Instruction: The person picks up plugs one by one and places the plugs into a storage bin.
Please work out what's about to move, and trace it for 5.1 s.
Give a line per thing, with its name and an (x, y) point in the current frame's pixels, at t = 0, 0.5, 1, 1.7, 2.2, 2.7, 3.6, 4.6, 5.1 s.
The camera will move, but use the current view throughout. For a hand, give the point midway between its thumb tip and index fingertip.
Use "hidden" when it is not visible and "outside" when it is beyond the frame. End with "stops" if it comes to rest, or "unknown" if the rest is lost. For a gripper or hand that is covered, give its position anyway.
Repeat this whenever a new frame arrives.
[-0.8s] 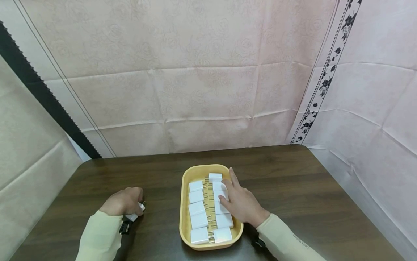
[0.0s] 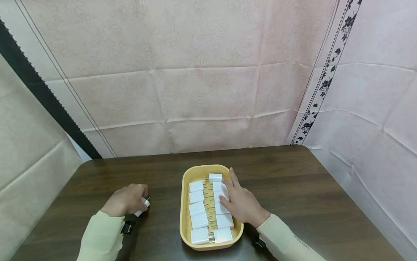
white plug: (143, 206) (151, 201) (157, 199) (167, 199) (173, 200) (182, 202) (197, 213) (201, 227) (200, 229)
left hand: (145, 204) (153, 201) (160, 201) (171, 197) (177, 198) (186, 202) (200, 216) (203, 230) (203, 233)

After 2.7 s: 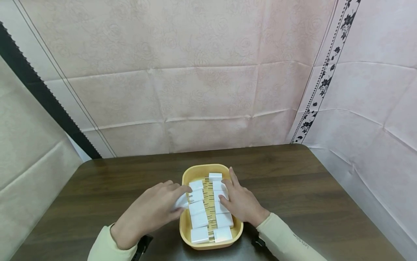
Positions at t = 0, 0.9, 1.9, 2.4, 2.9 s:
white plug: (182, 202) (197, 213) (200, 226) (200, 229) hidden
left hand: (185, 201) (199, 215) (203, 229) (203, 233) unknown

